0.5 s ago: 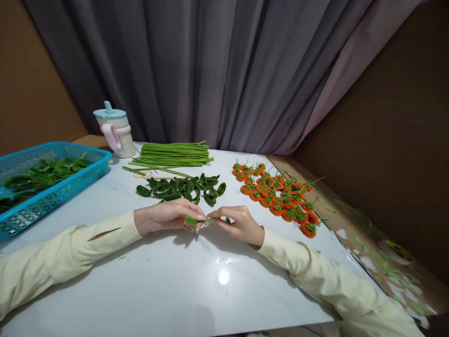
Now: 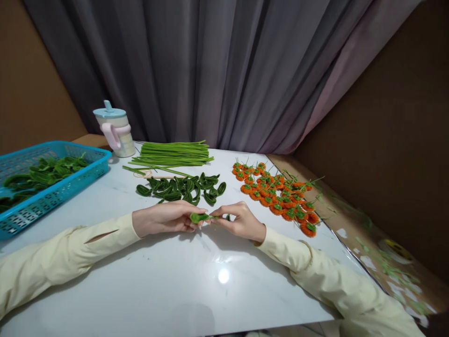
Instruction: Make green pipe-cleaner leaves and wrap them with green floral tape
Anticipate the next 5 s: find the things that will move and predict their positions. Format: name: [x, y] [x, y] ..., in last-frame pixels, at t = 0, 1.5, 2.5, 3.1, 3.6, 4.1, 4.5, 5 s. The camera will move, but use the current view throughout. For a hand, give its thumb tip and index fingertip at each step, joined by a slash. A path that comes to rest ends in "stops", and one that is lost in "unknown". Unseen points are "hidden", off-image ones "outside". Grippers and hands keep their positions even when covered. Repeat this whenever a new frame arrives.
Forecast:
light green pipe-cleaner leaf: [197, 217] [205, 219] [203, 216] [200, 227] [197, 236] [194, 223] [198, 219] hidden
left hand: [212, 213]/[204, 222] [207, 216]/[205, 227] [207, 219]/[210, 217] [203, 217]/[209, 217] [207, 223]/[205, 229] [208, 223]/[205, 223] [204, 196]/[203, 202] [204, 217]/[205, 221]

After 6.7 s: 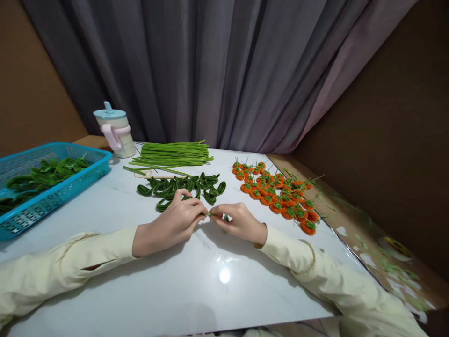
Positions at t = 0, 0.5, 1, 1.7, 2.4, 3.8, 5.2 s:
light green pipe-cleaner leaf: [194, 228] [191, 232] hidden hidden [204, 211] [191, 237] hidden
left hand: [203, 213]/[207, 219] [211, 228]/[206, 233] [205, 217]/[201, 225] [204, 213]/[207, 224] [211, 215]/[207, 213] [209, 222]/[198, 224] [213, 213]/[202, 223]

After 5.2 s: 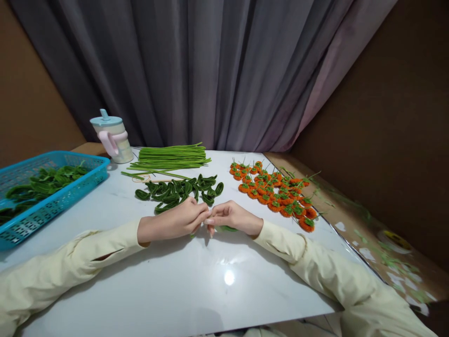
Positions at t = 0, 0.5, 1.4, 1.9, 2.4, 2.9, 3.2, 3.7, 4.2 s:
green floral tape roll: [229, 227] hidden hidden hidden [224, 227] [223, 219] [223, 214] [225, 223] [223, 222]
left hand: [211, 213]/[202, 225] [210, 224]/[205, 232] [210, 235]/[203, 240] [210, 220]/[205, 227] [209, 219]/[203, 225] [210, 231]/[204, 234] [211, 233]/[203, 236] [212, 239]/[203, 242] [213, 246]/[203, 249]
right hand: [207, 223]/[209, 227] [210, 228]/[214, 235] [215, 237]/[224, 240] [212, 227]/[215, 232] [210, 220]/[212, 230] [214, 229]/[218, 238] [216, 231]/[221, 238] [215, 241]/[220, 243] [214, 248]/[224, 247]

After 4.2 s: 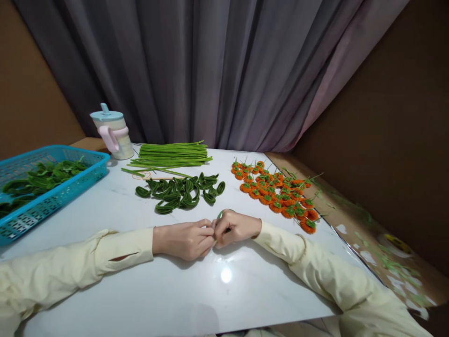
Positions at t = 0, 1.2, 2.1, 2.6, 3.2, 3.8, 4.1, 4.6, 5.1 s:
light green pipe-cleaner leaf: hidden hidden [210, 203] [208, 206] [204, 208] [25, 164] hidden hidden hidden
green floral tape roll: [224, 222] [231, 230] [228, 226] [228, 226] [228, 226] [228, 226] [228, 226] [232, 227] [236, 223]
left hand: [213, 246]/[203, 248] [213, 209]/[205, 220] [201, 193]/[202, 189] [200, 202]/[203, 203] [202, 204]/[202, 204] [35, 150]/[32, 157] [25, 133]/[46, 139] [193, 241]/[189, 251] [215, 227]/[204, 225]
right hand: [214, 248]/[224, 247] [220, 217]/[222, 228] [214, 202]/[216, 214] [215, 204]/[215, 216] [208, 204]/[211, 218] [203, 203]/[204, 219] [209, 198]/[204, 196] [237, 236]/[221, 228] [219, 220]/[219, 222]

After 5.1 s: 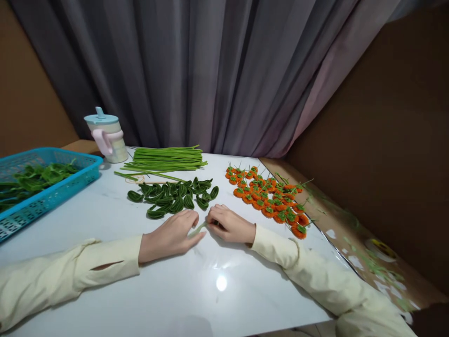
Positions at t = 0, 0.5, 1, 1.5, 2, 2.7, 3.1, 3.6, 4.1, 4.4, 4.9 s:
dark green pipe-cleaner leaf: hidden hidden hidden hidden hidden hidden [154, 207] [170, 205] [190, 196] [195, 202] [186, 218]
left hand: [205, 232]/[194, 230] [195, 212]/[195, 213] [183, 205]/[191, 204] [154, 207]/[155, 199] [192, 206]/[190, 211] [191, 210]/[189, 212] [152, 205]/[154, 204] [183, 194]/[171, 200] [192, 205]/[193, 194] [189, 201]/[194, 189] [190, 221]/[192, 221]
right hand: [210, 225]/[210, 227] [217, 215]/[221, 217] [189, 216]/[196, 213] [191, 208]/[194, 211] [193, 208]/[195, 211] [193, 209]/[196, 212] [193, 206]/[196, 208] [197, 208]/[198, 210] [195, 217]/[195, 214] [198, 216]/[199, 215] [199, 219]/[199, 218]

